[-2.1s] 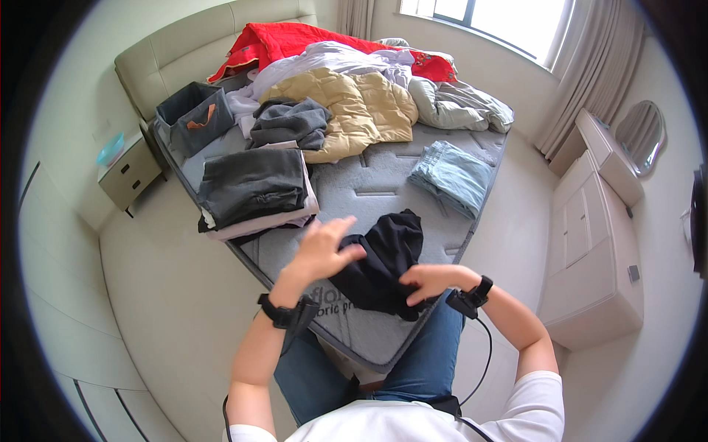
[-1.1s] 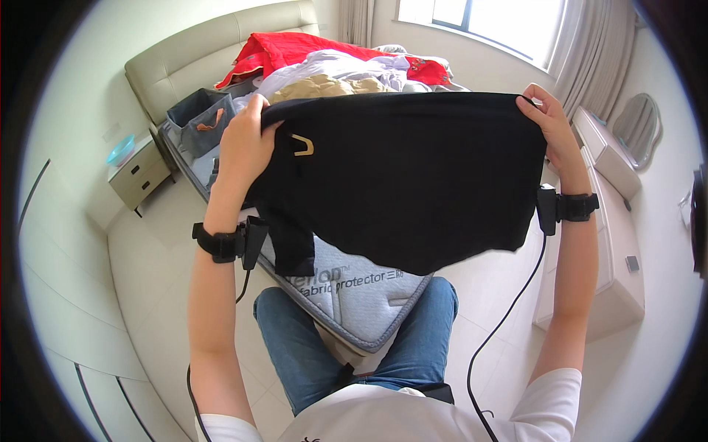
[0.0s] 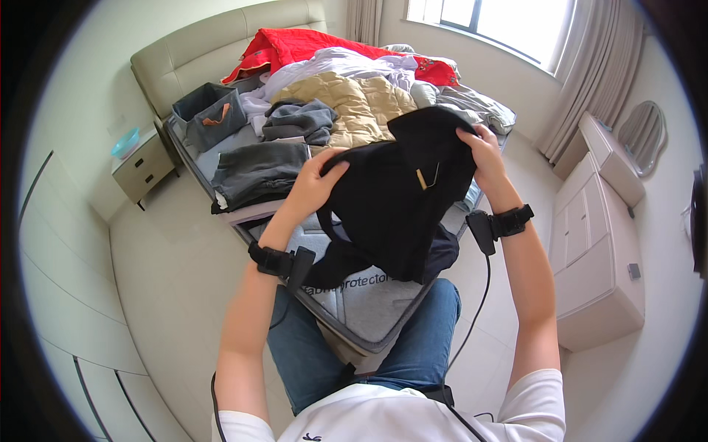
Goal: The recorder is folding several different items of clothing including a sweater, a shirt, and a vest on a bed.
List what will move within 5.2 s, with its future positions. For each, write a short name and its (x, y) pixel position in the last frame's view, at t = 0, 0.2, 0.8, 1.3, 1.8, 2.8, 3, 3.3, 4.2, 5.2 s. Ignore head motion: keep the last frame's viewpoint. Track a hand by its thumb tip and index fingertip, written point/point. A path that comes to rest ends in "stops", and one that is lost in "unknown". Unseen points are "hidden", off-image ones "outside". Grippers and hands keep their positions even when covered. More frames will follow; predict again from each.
black long-sleeved top with gold V ornament: (393, 208) (379, 224) (358, 208) (348, 207) (356, 203) (370, 174) (359, 158) (347, 197) (357, 285) (371, 275)
left hand: (350, 162)/(350, 157) (357, 147)/(358, 143) (314, 134)/(315, 135) (271, 113)/(271, 117) (266, 163)/(270, 150) (229, 94)/(236, 82) (148, 47)/(156, 31) unknown
right hand: (458, 124)/(459, 121) (435, 145)/(436, 136) (388, 204)/(393, 194) (416, 236)/(415, 228) (446, 145)/(449, 127) (520, 118)/(525, 108) (561, 76)/(562, 72) (644, 104)/(633, 72) (406, 203)/(413, 201) (485, 260)/(480, 255)

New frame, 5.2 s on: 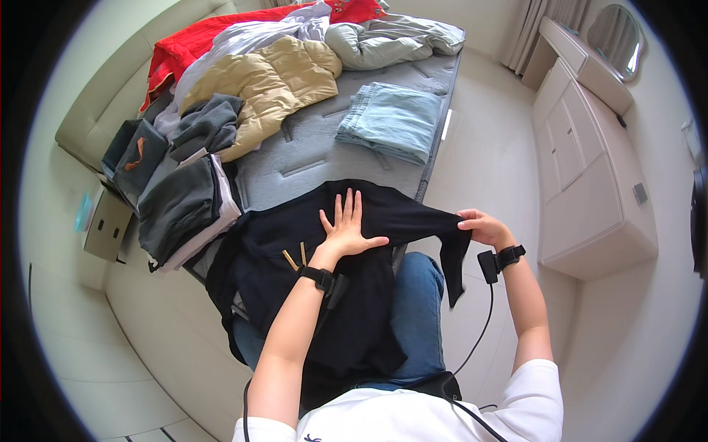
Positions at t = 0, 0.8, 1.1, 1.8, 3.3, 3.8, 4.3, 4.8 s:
black long-sleeved top with gold V ornament: (326, 276) (328, 278) (327, 277) (327, 277) (329, 278) (322, 291) stops
right hand: (460, 221)/(452, 216) (504, 225)/(504, 216) (539, 201)/(540, 202) (544, 209)/(549, 196) (462, 191)/(459, 189) (326, 184)/(327, 178) (381, 191)/(386, 190) (362, 195)/(370, 187)

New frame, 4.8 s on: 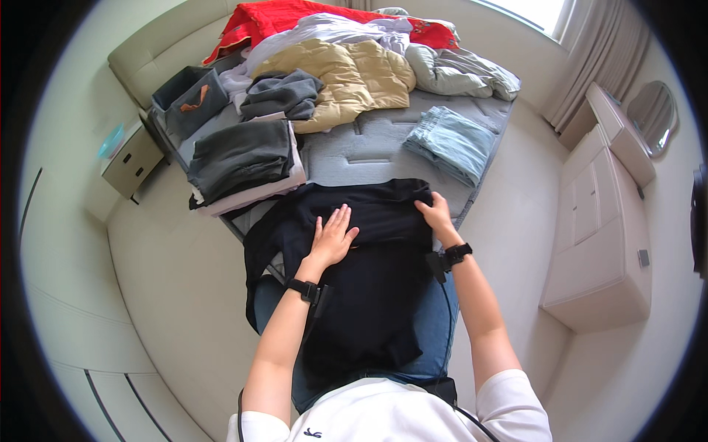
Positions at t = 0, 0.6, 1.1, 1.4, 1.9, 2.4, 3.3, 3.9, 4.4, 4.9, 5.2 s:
black long-sleeved top with gold V ornament: (360, 271) (351, 268) (346, 270) (345, 269) (346, 266) (348, 265) (348, 266) (355, 268) (345, 271) (361, 269) (365, 270)
left hand: (357, 227)/(347, 204) (266, 266)/(247, 252) (233, 283)/(229, 281) (236, 294)/(232, 291) (217, 268)/(213, 270) (191, 308)/(192, 307) (266, 202)/(269, 216) (245, 243)/(257, 251) (215, 210)/(214, 209) (372, 184)/(371, 175) (338, 208)/(337, 194)
right hand: (417, 199)/(423, 194) (346, 222)/(347, 207) (316, 225)/(319, 216) (299, 226)/(297, 213) (286, 232)/(287, 197) (286, 237)/(289, 195) (296, 249)/(287, 203) (299, 218)/(290, 194) (312, 202)/(312, 202) (379, 181)/(377, 192) (382, 208)/(388, 194)

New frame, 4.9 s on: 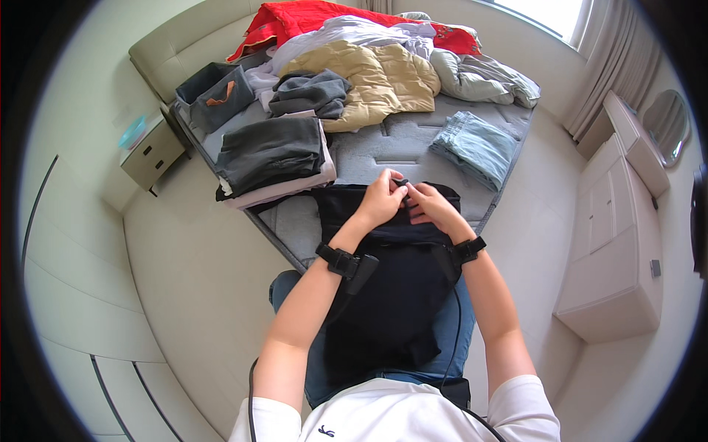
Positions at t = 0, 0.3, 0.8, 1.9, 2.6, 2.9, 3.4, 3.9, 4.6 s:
black long-sleeved top with gold V ornament: (387, 267) (390, 269) (387, 270) (386, 274) (387, 283) (393, 287) (389, 257) (390, 281) (393, 273)
left hand: (402, 184)/(400, 176) (367, 207)/(366, 193) (363, 237)/(359, 209) (328, 273)/(312, 258) (351, 361)/(330, 352) (325, 321)/(328, 310) (348, 291)/(333, 255) (338, 350)/(326, 293) (317, 304)/(321, 264)
right hand: (408, 182)/(405, 193) (408, 208)/(414, 196) (371, 232)/(368, 207) (448, 257)/(458, 240) (430, 351)/(425, 337) (459, 311)/(454, 308) (440, 306)/(432, 278) (464, 338)/(464, 320) (482, 293)/(482, 295)

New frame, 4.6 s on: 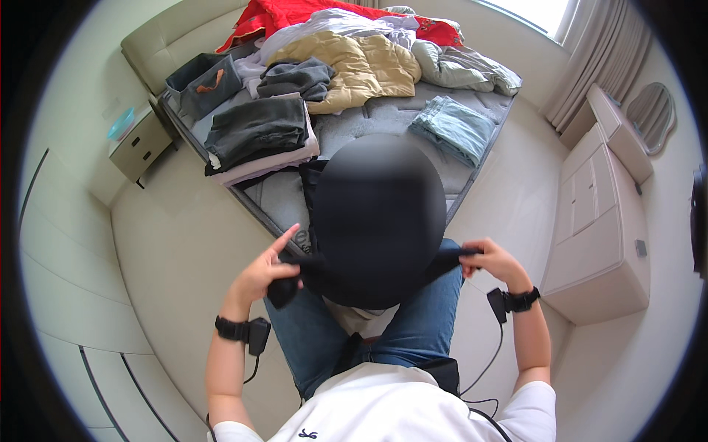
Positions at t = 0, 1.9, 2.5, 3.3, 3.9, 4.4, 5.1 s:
black long-sleeved top with gold V ornament: (372, 236) (371, 209) (372, 215) (367, 218) (370, 219) (370, 217) (333, 215)
left hand: (298, 268)/(302, 230) (325, 238)/(318, 242) (302, 246)/(298, 248) (360, 235)/(352, 208) (373, 235)/(375, 207) unknown
right hand: (461, 258)/(461, 261) (436, 238)/(441, 236) (456, 244)/(463, 246) (359, 209)/(362, 188) (436, 206)/(450, 192) (426, 210)/(424, 201) (320, 225)/(325, 205)

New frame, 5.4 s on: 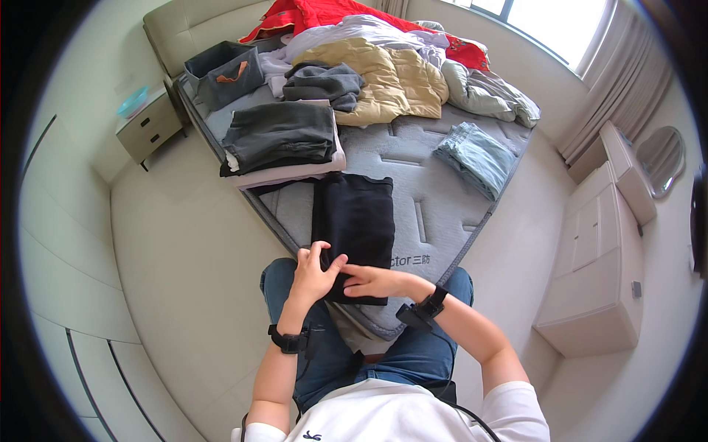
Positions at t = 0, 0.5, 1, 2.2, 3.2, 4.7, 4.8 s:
black long-sleeved top with gold V ornament: (355, 235) (356, 237) (385, 241) (398, 243) (389, 243) stops
left hand: (341, 253)/(323, 250) (339, 271)/(314, 263) (380, 302)/(373, 299) (373, 216)/(344, 184) (369, 239)/(352, 206) (366, 242)/(341, 213) (364, 237)/(330, 211)
right hand: (347, 291)/(336, 270) (390, 215)/(402, 205) (408, 221)/(412, 202) (441, 273)/(457, 246) (437, 223)/(450, 217) (430, 231)/(453, 210) (439, 233)/(460, 214)

